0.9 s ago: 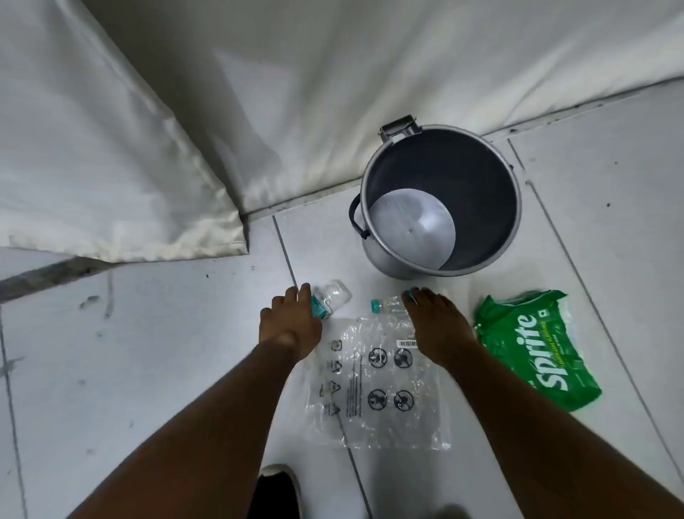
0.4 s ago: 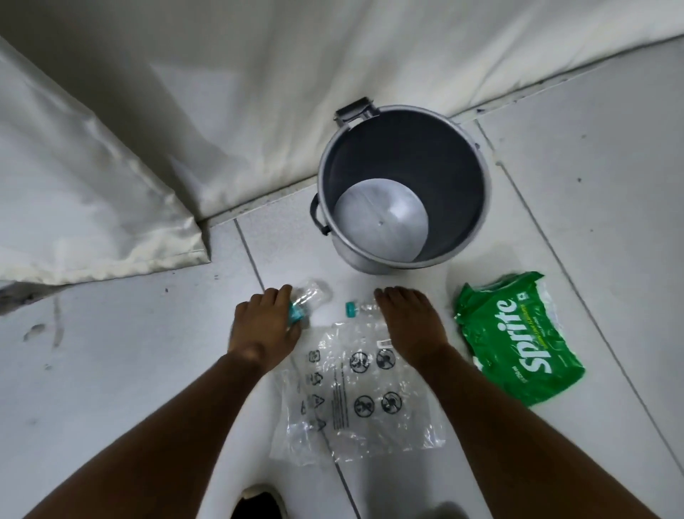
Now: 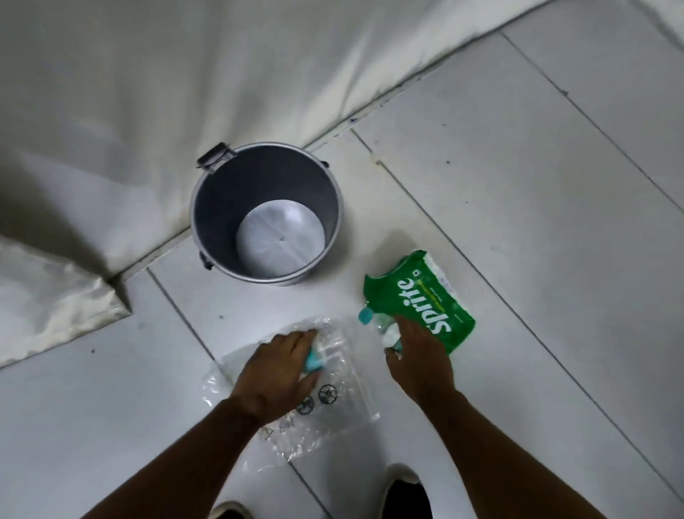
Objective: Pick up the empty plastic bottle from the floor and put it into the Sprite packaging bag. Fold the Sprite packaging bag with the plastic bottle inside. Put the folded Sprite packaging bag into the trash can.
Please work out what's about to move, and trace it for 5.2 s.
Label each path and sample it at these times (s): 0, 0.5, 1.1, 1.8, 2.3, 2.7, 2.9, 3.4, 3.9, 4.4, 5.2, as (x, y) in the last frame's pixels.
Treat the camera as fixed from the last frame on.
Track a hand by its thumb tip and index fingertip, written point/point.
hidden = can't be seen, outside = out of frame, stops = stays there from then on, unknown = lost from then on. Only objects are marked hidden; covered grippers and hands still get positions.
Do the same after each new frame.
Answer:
small clear plastic bottle with teal label: (317, 355) (432, 289) (425, 292) (424, 304) (431, 310) (330, 380) (293, 398) (237, 410) (237, 410) (229, 377) hidden
small clear plastic bottle with teal label: (387, 331) (458, 325) (448, 322) (444, 326) (449, 325) (359, 375) (315, 392) (258, 403) (258, 403) (248, 371) hidden
green Sprite packaging bag: (420, 303) (420, 303) (420, 303) (420, 303) (431, 321) (332, 378) (298, 391) (256, 395) (256, 395) (256, 372) (2, 202)
clear plastic bag with printed symbols: (297, 394) (297, 394) (297, 394) (297, 394) (297, 394) (297, 394) (297, 394) (297, 394) (297, 394) (278, 360) (251, 273)
left hand: (320, 372)/(314, 333) (432, 300)/(424, 267) (429, 301)/(413, 278) (420, 328)/(434, 278) (422, 330)/(420, 284) (340, 401)/(301, 366) (313, 410)/(272, 382) (283, 416)/(246, 386) (282, 399)/(223, 365) (276, 384)/(242, 348) (216, 292)/(163, 208)
right hand: (388, 356)/(398, 324) (443, 329)/(471, 326) (430, 321)/(466, 323) (419, 327)/(472, 318) (421, 334)/(462, 314) (341, 402)/(365, 345) (311, 411)/(325, 356) (294, 415)/(311, 357) (284, 398)/(312, 327) (286, 384)/(291, 333) (228, 302)/(260, 204)

